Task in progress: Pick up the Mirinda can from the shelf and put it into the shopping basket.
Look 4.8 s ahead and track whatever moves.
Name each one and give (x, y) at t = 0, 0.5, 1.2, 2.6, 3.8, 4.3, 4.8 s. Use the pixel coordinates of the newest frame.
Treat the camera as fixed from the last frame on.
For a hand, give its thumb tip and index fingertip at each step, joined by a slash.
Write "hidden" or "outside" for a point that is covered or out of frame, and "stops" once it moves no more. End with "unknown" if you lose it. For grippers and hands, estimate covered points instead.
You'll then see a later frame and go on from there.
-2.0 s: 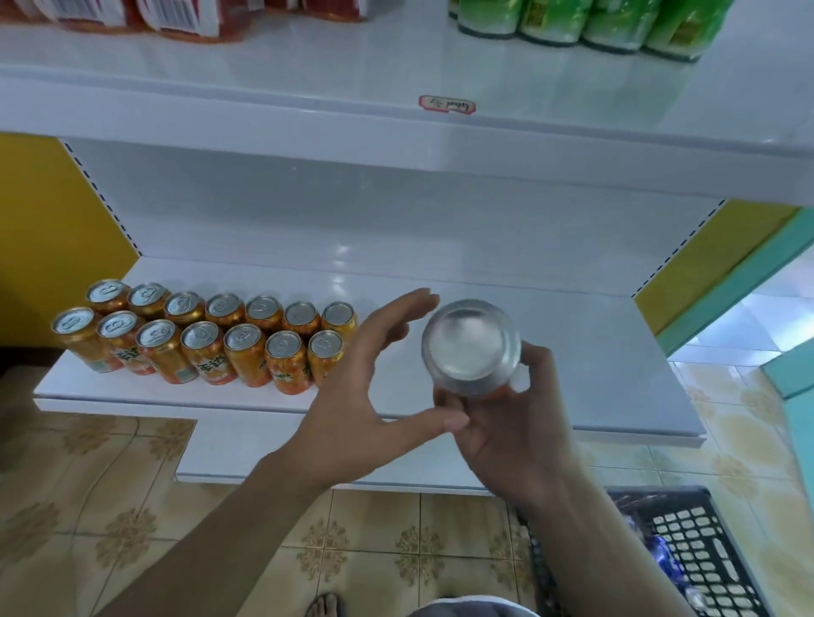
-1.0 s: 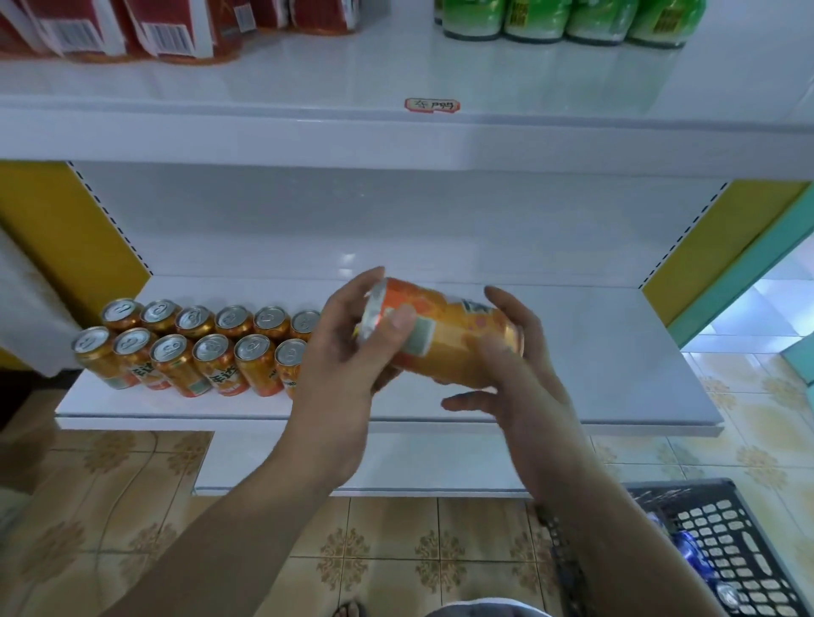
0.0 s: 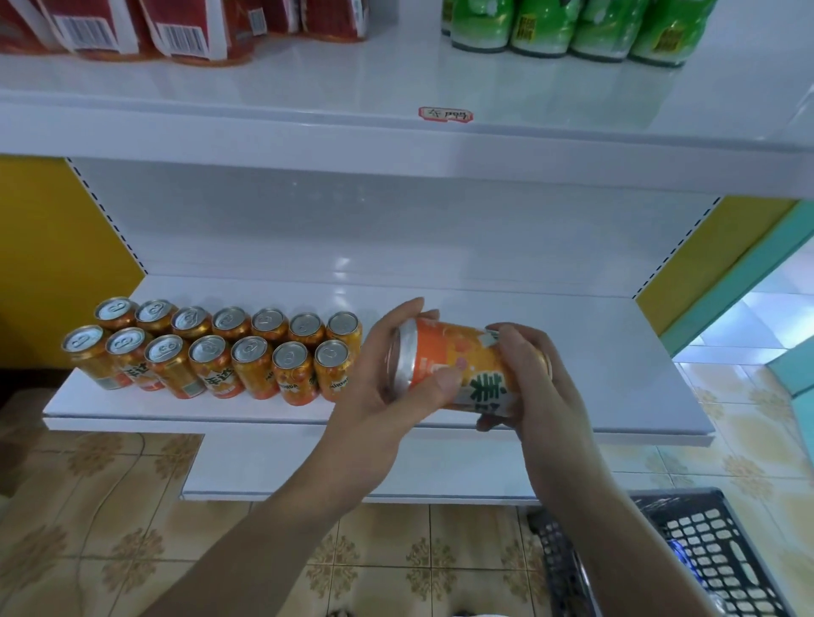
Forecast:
orange Mirinda can: (468, 369) (454, 352) (572, 383) outside (683, 616) outside hidden
left hand: (464, 368)/(433, 307) (459, 344)/(422, 292) (540, 385)/(525, 327) outside/(706, 604) (693, 608)/(684, 606) (695, 589)/(670, 570) (468, 528)/(440, 500)
right hand: (495, 335)/(489, 328) (487, 352)/(488, 318) (577, 364)/(540, 396) outside (690, 616)/(695, 611) (699, 561)/(703, 550) (494, 452)/(499, 416)

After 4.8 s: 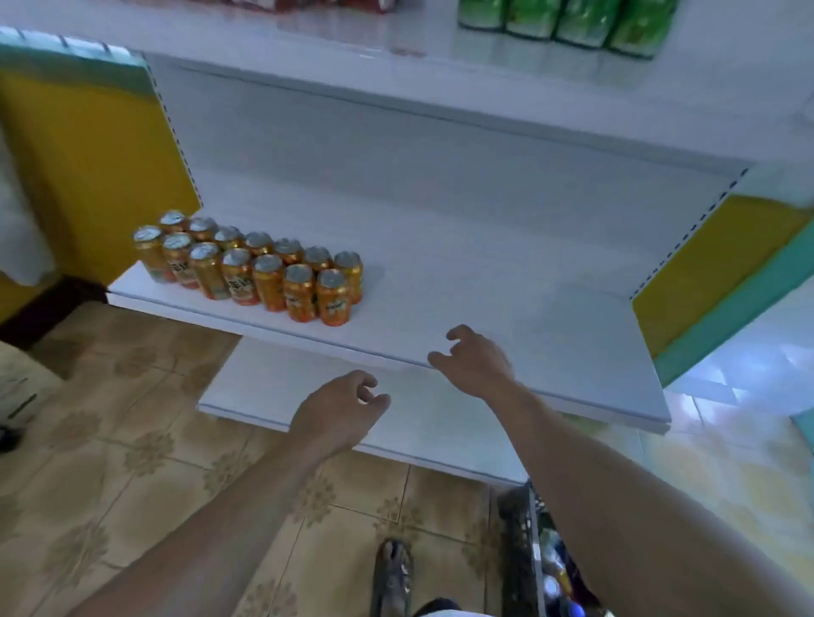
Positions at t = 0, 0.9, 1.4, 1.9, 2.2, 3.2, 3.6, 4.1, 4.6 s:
orange Mirinda can: (333, 296) (326, 285) (294, 241) (330, 211) (339, 221) (331, 215) (332, 221) (330, 226) (336, 216)
left hand: (389, 390)/(377, 376) (299, 302)/(296, 296) (301, 265)/(295, 214) (327, 236)/(317, 170) (333, 225)/(323, 156) (310, 169)/(308, 166) (302, 179)/(312, 182) (310, 201)/(309, 171) (311, 180)/(314, 171)
right hand: (429, 352)/(445, 334) (308, 282)/(335, 268) (246, 233)/(287, 197) (317, 196)/(358, 157) (359, 217)/(320, 216) (321, 210)/(348, 200) (324, 202)/(351, 189) (348, 195)/(356, 204) (352, 205)/(361, 203)

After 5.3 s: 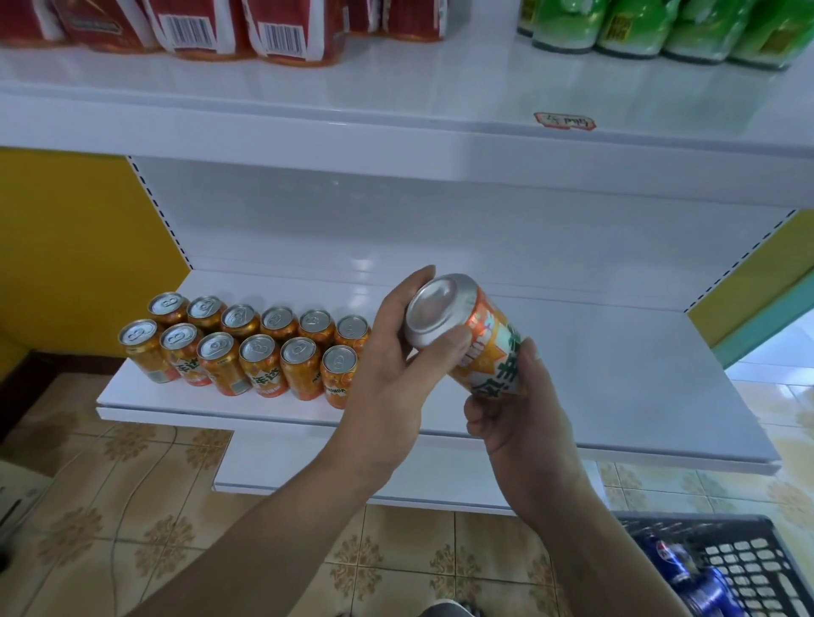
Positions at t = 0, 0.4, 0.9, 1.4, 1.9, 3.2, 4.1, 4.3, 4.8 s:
orange Mirinda can: (467, 336) (526, 355) (565, 413) (629, 560) outside hidden hidden hidden hidden
left hand: (461, 335)/(445, 274) (505, 350)/(490, 291) (562, 413)/(522, 357) (601, 540)/(572, 491) outside outside outside/(469, 586) (422, 503)/(395, 491) (365, 397)/(354, 396)
right hand: (520, 343)/(475, 342) (576, 365)/(543, 338) (597, 420)/(569, 402) (674, 579)/(643, 536) outside outside/(716, 613) (506, 495)/(513, 448) (420, 421)/(434, 381) (371, 355)/(394, 325)

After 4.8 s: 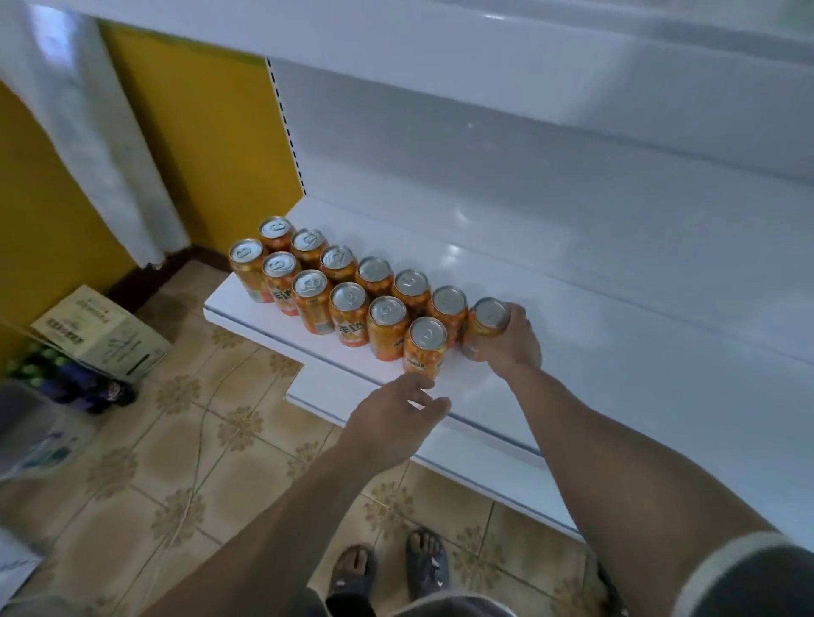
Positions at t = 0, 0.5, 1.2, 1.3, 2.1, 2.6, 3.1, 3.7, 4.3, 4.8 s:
orange Mirinda can: (485, 328) (478, 364) (501, 352) (510, 355) (555, 388) (519, 340) (523, 348) (517, 337) (465, 348) (492, 370)
left hand: (447, 392)/(434, 383) (448, 417)/(436, 336) (486, 415)/(466, 283) (486, 429)/(460, 285) (596, 521)/(581, 264) (527, 391)/(486, 246) (494, 301)/(495, 268) (537, 338)/(504, 254) (424, 336)/(430, 269) (444, 409)/(477, 297)
right hand: (461, 339)/(495, 311) (434, 382)/(493, 335) (408, 430)/(526, 297) (473, 432)/(630, 291) (562, 373)/(478, 332) (569, 420)/(577, 294) (526, 405)/(602, 293) (591, 331)/(529, 326) (486, 348)/(511, 327) (526, 358)/(451, 380)

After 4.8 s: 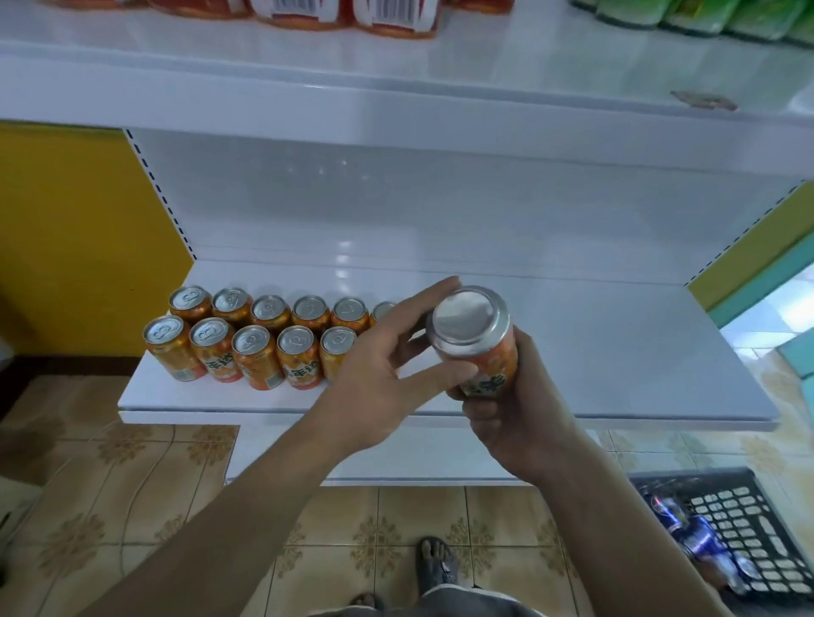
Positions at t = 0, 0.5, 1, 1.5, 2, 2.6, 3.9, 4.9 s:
orange Mirinda can: (473, 341) (511, 312) (479, 318) (453, 323) (386, 336) stops
orange Mirinda can: (387, 352) (387, 352) (387, 352) (387, 352) (381, 356) (379, 312) (474, 291) (450, 280)
left hand: (473, 369)/(461, 284) (512, 318)/(494, 260) (467, 329)/(445, 308) (421, 349)/(411, 342) (369, 377)/(361, 373) (392, 376)/(361, 303) (484, 329)/(458, 220) (429, 250)/(414, 232)
right hand: (493, 323)/(451, 358) (511, 302)/(482, 344) (472, 315)/(484, 290) (447, 326)/(459, 294) (362, 376)/(394, 335) (355, 344)/(394, 288) (469, 290)/(425, 286) (471, 266)/(466, 256)

